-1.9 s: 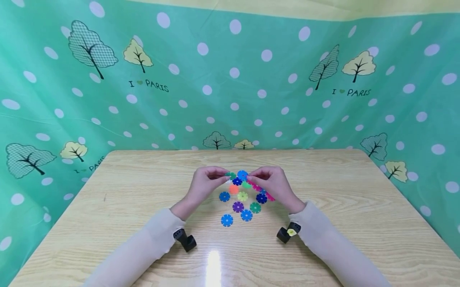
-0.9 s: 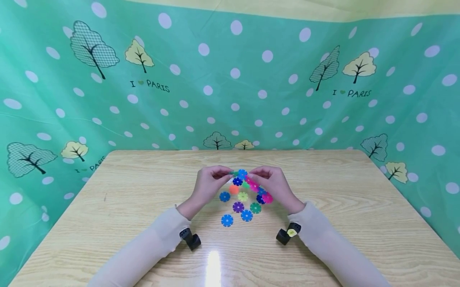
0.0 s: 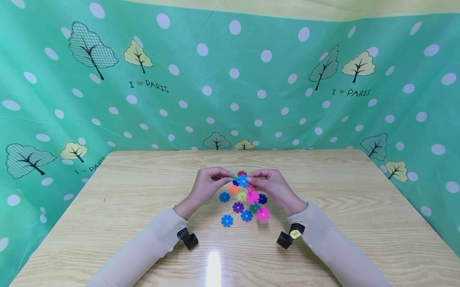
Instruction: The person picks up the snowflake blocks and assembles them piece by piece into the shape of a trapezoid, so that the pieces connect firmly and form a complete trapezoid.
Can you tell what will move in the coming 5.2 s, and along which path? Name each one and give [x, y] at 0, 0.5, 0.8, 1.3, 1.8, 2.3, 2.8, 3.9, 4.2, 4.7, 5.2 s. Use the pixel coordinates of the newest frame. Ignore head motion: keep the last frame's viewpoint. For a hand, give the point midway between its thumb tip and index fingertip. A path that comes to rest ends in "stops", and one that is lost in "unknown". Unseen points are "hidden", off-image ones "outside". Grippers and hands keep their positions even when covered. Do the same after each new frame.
blue snowflake block: [224, 197] [224, 197] [224, 197] [224, 197] [224, 197] [224, 197] [224, 197] [222, 202] [222, 201] [224, 189] [228, 178]
left hand: [228, 179] [229, 182] [231, 183] [234, 184] [231, 182] [221, 193] [221, 198] [220, 206] [221, 204] [223, 191] [226, 179]

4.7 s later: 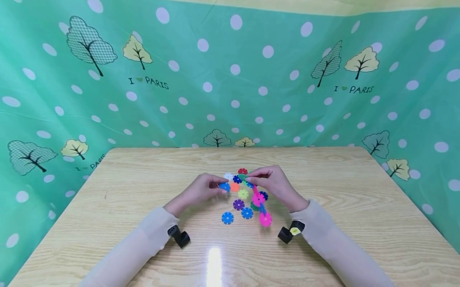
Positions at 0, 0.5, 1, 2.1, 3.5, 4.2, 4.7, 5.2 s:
blue snowflake block: [225, 187] [229, 176] [232, 176] [236, 176] [236, 181] stops
left hand: [223, 188] [227, 177] [230, 177] [232, 173] [231, 179] [230, 177] [229, 176] [226, 188]

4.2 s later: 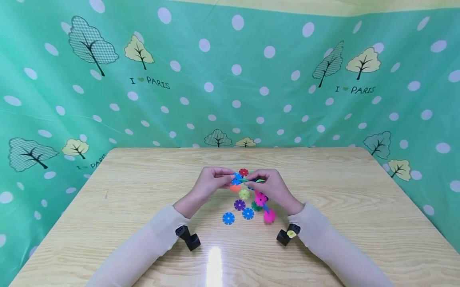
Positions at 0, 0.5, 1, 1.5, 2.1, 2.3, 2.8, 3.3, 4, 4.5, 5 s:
blue snowflake block: [229, 218] [229, 218] [229, 218] [229, 218] [228, 219] [226, 217] [227, 214] [226, 201] [227, 175] [230, 174] [232, 175]
left hand: [231, 177] [230, 176] [227, 188] [225, 215] [224, 220] [225, 219] [226, 219] [223, 201] [223, 174] [225, 174] [228, 174]

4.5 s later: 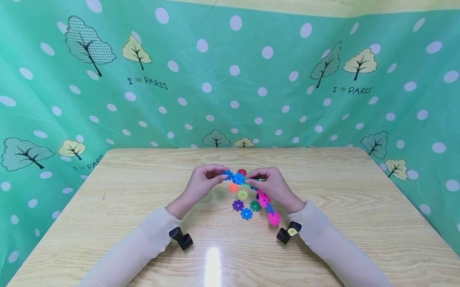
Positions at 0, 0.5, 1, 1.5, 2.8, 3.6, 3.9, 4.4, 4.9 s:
pink and blue snowflake block chain: [264, 199] [263, 198] [266, 197] [266, 196] [264, 209] stops
green snowflake block: [246, 181] [245, 181] hidden hidden [252, 192] stops
blue snowflake block: [239, 179] [238, 178] [240, 177] [240, 176] [245, 189] stops
blue snowflake block: [229, 175] [230, 175] [233, 173] [234, 173] [239, 182] stops
left hand: [224, 174] [226, 175] [227, 174] [228, 174] [231, 182] [229, 176] [224, 174] [224, 178] [223, 183]

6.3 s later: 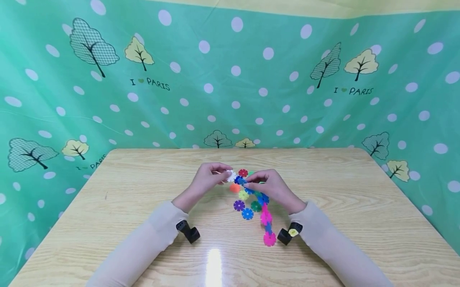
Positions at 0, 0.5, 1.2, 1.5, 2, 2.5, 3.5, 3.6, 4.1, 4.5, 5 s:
green snowflake block: [257, 194] [257, 194] hidden hidden hidden hidden [262, 203] stops
blue snowflake block: [249, 191] [249, 191] [249, 189] [249, 189] [248, 189] [248, 189] [256, 195] stops
blue snowflake block: [242, 183] [242, 182] [243, 181] [243, 181] [242, 181] [242, 180] [251, 187] stops
white snowflake block: [231, 176] [236, 176] [238, 176] [238, 177] [237, 176] [237, 175] [246, 180] stops
left hand: [227, 173] [231, 174] [232, 173] [232, 173] [232, 172] [229, 172] [235, 174] [232, 174] [230, 187] [230, 189] [229, 192]
right hand: [241, 185] [240, 185] [241, 183] [241, 183] [240, 184] [240, 183] [245, 180] stops

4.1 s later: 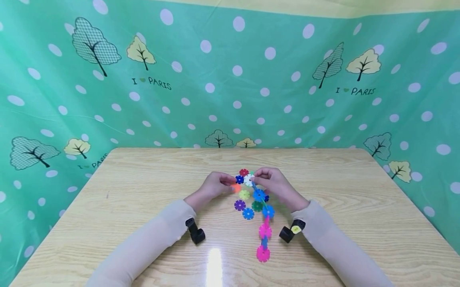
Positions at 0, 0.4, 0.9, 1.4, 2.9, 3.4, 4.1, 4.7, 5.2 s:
pink and blue snowflake block chain: [268, 218] [267, 217] [267, 216] [266, 217] [230, 221] [228, 222] [220, 219] stops
green snowflake block: [264, 203] [264, 203] [262, 202] [264, 203] [239, 214] [235, 218] [230, 218] stops
blue snowflake block: [259, 195] [259, 194] [258, 194] [260, 194] [244, 206] [241, 211] hidden hidden hidden
blue snowflake block: [254, 187] [255, 186] [254, 186] [256, 187] [248, 200] [246, 206] hidden hidden hidden
white snowflake block: [249, 180] [249, 179] [249, 179] [251, 180] [253, 192] [251, 198] stops
orange snowflake block: [236, 188] [236, 187] [233, 190] [227, 190] [236, 196] [238, 200] [240, 205] stops
left hand: [231, 187] [231, 189] [230, 192] [223, 191] [231, 196] [233, 200] [236, 203] stops
right hand: [248, 180] [249, 178] [248, 178] [249, 180] [251, 194] [248, 199] [248, 206] [248, 207] [248, 203]

